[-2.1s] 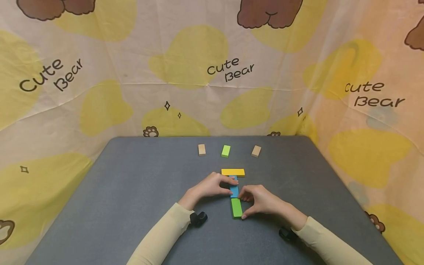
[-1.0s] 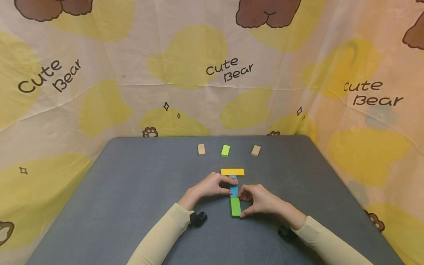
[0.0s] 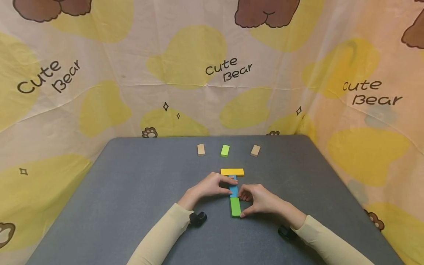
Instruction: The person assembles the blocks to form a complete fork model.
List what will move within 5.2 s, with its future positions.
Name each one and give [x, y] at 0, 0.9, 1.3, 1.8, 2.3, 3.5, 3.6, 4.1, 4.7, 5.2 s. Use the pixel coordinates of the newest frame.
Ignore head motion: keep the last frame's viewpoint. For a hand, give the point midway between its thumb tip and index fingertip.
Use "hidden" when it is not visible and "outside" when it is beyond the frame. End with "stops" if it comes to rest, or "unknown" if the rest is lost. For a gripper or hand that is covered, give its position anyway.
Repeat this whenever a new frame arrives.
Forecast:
right hand: [237, 207] [247, 175] [250, 163] [256, 152] [259, 149] [255, 152] stops

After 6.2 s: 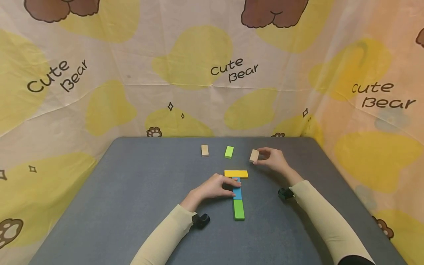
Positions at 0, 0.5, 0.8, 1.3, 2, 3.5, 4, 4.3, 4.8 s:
small natural wooden block: [254, 155] [251, 157] [249, 158] [248, 160] [247, 162] stops
right hand: [254, 157] [249, 158] [247, 158] [247, 160] [245, 163] stops

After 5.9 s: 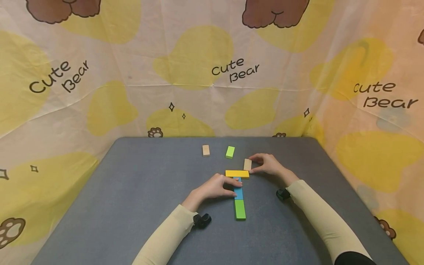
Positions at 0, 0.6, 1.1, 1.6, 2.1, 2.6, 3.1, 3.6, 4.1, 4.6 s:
right hand: [247, 166] [248, 164] [245, 151] [236, 147] [232, 148] [229, 150] [229, 152] [228, 152] [229, 152] [232, 151]

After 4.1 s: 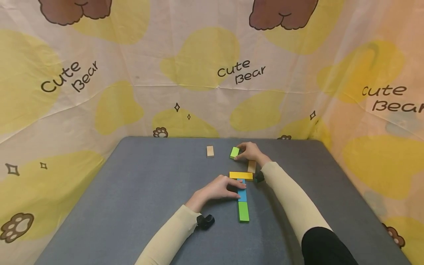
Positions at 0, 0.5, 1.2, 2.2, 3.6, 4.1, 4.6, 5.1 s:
small lime green block: [235, 152] [238, 152] [239, 155] [241, 162] [240, 165] stops
right hand: [234, 153] [236, 152] [238, 156] [239, 162] [239, 166] stops

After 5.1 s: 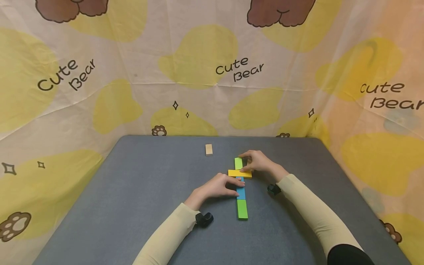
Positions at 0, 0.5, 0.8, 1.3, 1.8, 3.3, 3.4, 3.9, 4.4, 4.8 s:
right hand: [237, 164] [237, 164] [236, 163] [236, 163] [236, 164] [242, 162] [244, 163] [245, 168] stops

